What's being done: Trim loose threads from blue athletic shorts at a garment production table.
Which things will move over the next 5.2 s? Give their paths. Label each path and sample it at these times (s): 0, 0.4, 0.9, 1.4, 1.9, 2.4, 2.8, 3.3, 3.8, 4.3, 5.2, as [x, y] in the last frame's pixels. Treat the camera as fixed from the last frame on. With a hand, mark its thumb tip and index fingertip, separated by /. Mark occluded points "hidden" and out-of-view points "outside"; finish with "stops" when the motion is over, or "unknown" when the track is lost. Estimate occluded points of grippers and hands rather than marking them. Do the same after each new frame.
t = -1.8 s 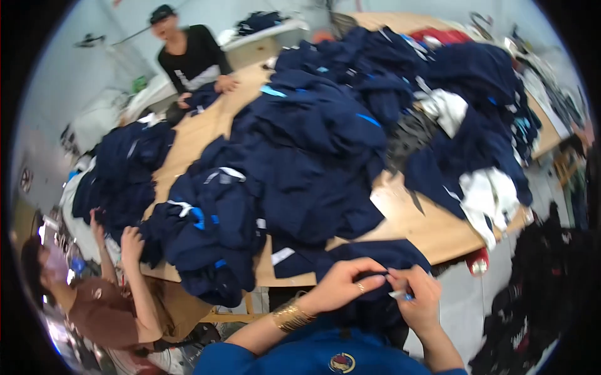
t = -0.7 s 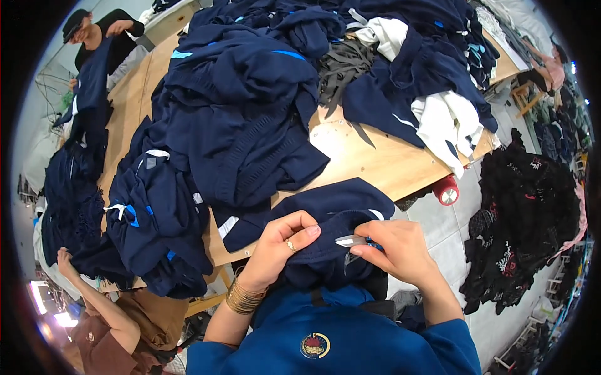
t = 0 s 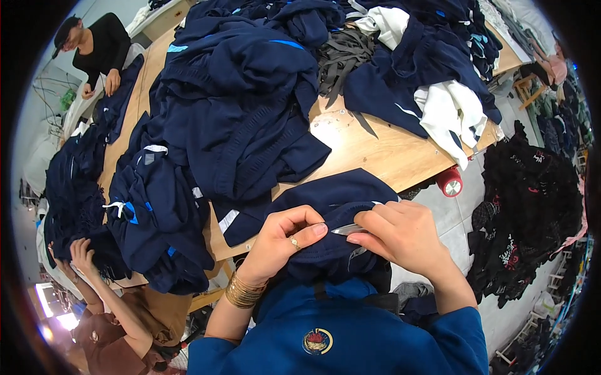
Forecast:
blue-handled thread snips: [350, 230] [348, 243] [357, 245] [350, 248] [380, 223] [493, 161] [484, 168] [508, 166] [544, 170] [448, 177] [317, 172]
navy shorts with white stripe: [331, 220] [330, 219] [335, 219] [330, 219] [335, 216] [361, 222] [358, 226] [395, 229] [386, 206] [330, 201] [246, 235]
left hand: [323, 227]/[323, 232] [322, 220]/[321, 224] [327, 265]/[320, 188] [327, 265]/[323, 190] [336, 271]/[342, 207] [270, 225]/[273, 215] [290, 221]/[295, 213] [346, 232]/[368, 204] [228, 185]/[243, 176] [257, 178]/[279, 166] [168, 209]/[184, 189]
right hand: [352, 239]/[368, 226] [349, 252]/[364, 237] [351, 256]/[363, 239] [351, 259]/[368, 244] [365, 256]/[356, 221] [467, 189]/[480, 177] [457, 191]/[468, 170] [493, 209]/[482, 179] [536, 172]/[526, 157] [439, 186]/[444, 169] [297, 216]/[279, 192]

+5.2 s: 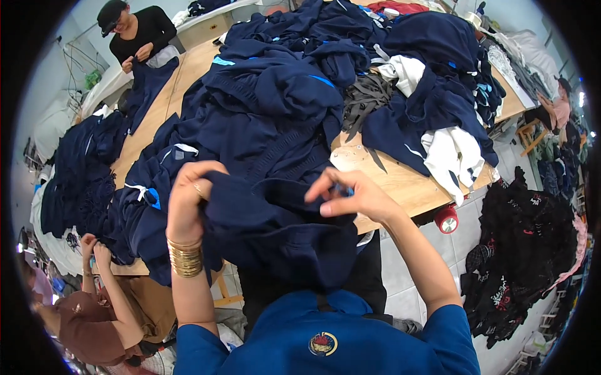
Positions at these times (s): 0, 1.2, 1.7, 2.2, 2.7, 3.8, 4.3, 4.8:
blue-handled thread snips: [342, 188] [432, 197] [382, 208] [468, 131] [527, 179] [472, 188] [491, 204] [508, 207]
navy shorts with white stripe: [277, 230] [310, 230] [302, 235] [344, 220] [360, 215] [378, 231] [423, 235] [397, 237]
left hand: [210, 195]/[230, 180] [184, 203]/[191, 192] [233, 212]/[247, 203] [267, 227]/[286, 191] [221, 202]/[244, 187] [285, 217]/[308, 205] [391, 241]/[396, 214] [328, 234]/[347, 224]
right hand: [321, 222]/[307, 201] [410, 206]/[414, 206] [371, 216]/[373, 205] [440, 161]/[432, 143] [518, 179]/[518, 181] [454, 205]/[449, 189] [463, 214]/[464, 213] [494, 205]/[493, 208]

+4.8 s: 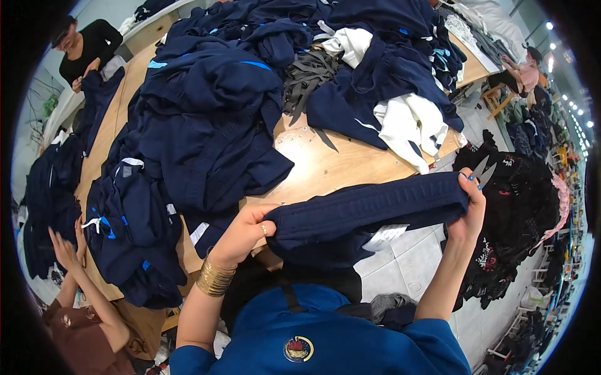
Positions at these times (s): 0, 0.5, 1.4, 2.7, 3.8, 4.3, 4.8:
blue-handled thread snips: [480, 175] [478, 174] [470, 60] [370, 120] [350, 182] [371, 105] [384, 131]
navy shorts with white stripe: [352, 223] [352, 227] [324, 133] [268, 191] [261, 183] [353, 178] [70, 130]
left hand: [277, 230]/[296, 216] [273, 245]/[294, 227] [167, 89]/[168, 61] [242, 252]/[248, 251] [282, 224]/[281, 204] [345, 241]/[353, 189] unknown
right hand: [463, 175]/[463, 178] [459, 174]/[460, 177] [462, 65]/[469, 56] [362, 127]/[368, 111] [327, 193]/[337, 172] [313, 146]/[320, 77] [405, 115]/[400, 104]

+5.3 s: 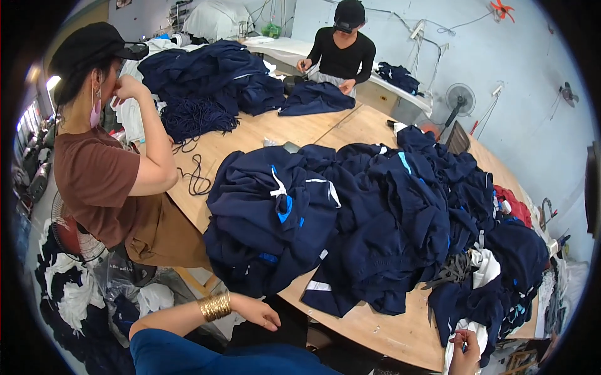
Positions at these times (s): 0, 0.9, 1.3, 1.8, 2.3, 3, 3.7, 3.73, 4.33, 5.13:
blue-handled thread snips: [465, 345] [419, 324] [419, 263] [411, 215] [484, 251] [447, 316] [423, 334] [424, 334] [423, 343] [428, 342]
navy shorts with blue stripe: [420, 206] [420, 206] [420, 206] [425, 216] [431, 249] [396, 309] [392, 308] [392, 309] [402, 311] [413, 310]
left hand: [274, 331]/[282, 325] [302, 297]/[298, 292] [288, 296]/[285, 288] [270, 299]/[266, 287] [373, 283]/[379, 242] [391, 253]/[385, 251] [406, 312]/[416, 310] [405, 313]/[416, 311] [413, 327]/[416, 324] [418, 300]/[413, 304]
right hand: [458, 337]/[461, 332] [410, 321]/[414, 317] [413, 263]/[417, 261] [410, 221]/[421, 214] [470, 252]/[467, 254] [440, 319]/[444, 316] [413, 332]/[428, 319] [413, 334]/[427, 321] [413, 342]/[429, 328] [423, 339]/[434, 333]

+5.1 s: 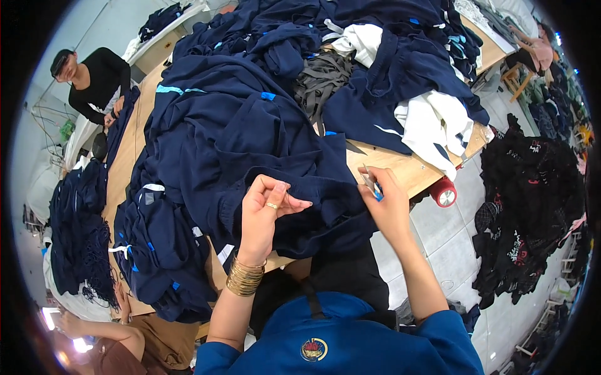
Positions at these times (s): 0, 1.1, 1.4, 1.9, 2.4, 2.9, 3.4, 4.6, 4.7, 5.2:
blue-handled thread snips: [372, 185] [356, 177] [346, 172] [356, 206] [354, 209] [393, 186] [340, 198] [358, 189] [358, 186] [354, 172]
navy shorts with blue stripe: [291, 195] [267, 205] [282, 205] [291, 203] [291, 203] [295, 205] [286, 206] [293, 206] stops
left hand: [280, 182]/[285, 190] [321, 215]/[319, 188] [312, 205]/[308, 195] [307, 214]/[304, 207] [302, 218]/[304, 209] [304, 217]/[303, 209] [311, 221]/[307, 207] [307, 220]/[305, 207] [309, 215]/[306, 198] [321, 198]/[322, 195]
right hand: [363, 188]/[365, 171] [337, 188]/[339, 188] [333, 185]/[334, 185] [340, 205]/[343, 198] [335, 210]/[337, 212] [361, 199]/[362, 198] [328, 201]/[331, 199] [334, 200]/[331, 193] [338, 193]/[334, 191] [340, 178]/[346, 169]

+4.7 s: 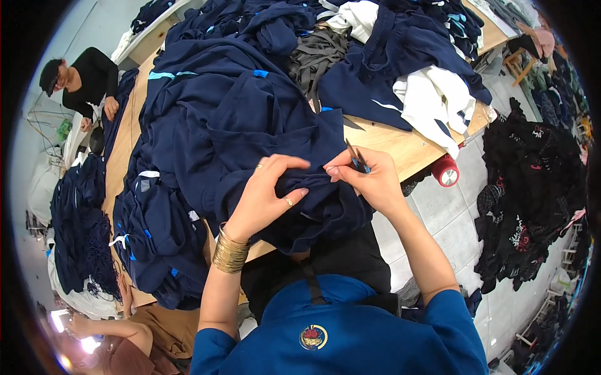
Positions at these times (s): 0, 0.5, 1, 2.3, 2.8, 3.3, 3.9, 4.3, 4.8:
blue-handled thread snips: [357, 159] [353, 144] [345, 176] [403, 165] [365, 174] [364, 183] [340, 188] [344, 200] [329, 192]
left hand: [306, 190]/[303, 173] [318, 172]/[319, 169] [311, 153]/[314, 154] [318, 197]/[314, 172] [306, 209]/[297, 198] [307, 211]/[297, 201] [311, 197]/[308, 190] [308, 181]/[306, 182] [312, 182]/[311, 180]
right hand: [336, 167]/[332, 165] [338, 150]/[343, 140] [338, 187]/[351, 172] [375, 167]/[380, 153] [338, 182]/[340, 177] [338, 182]/[342, 179] [329, 192]/[334, 183] [337, 206]/[347, 195] [326, 200]/[345, 193]

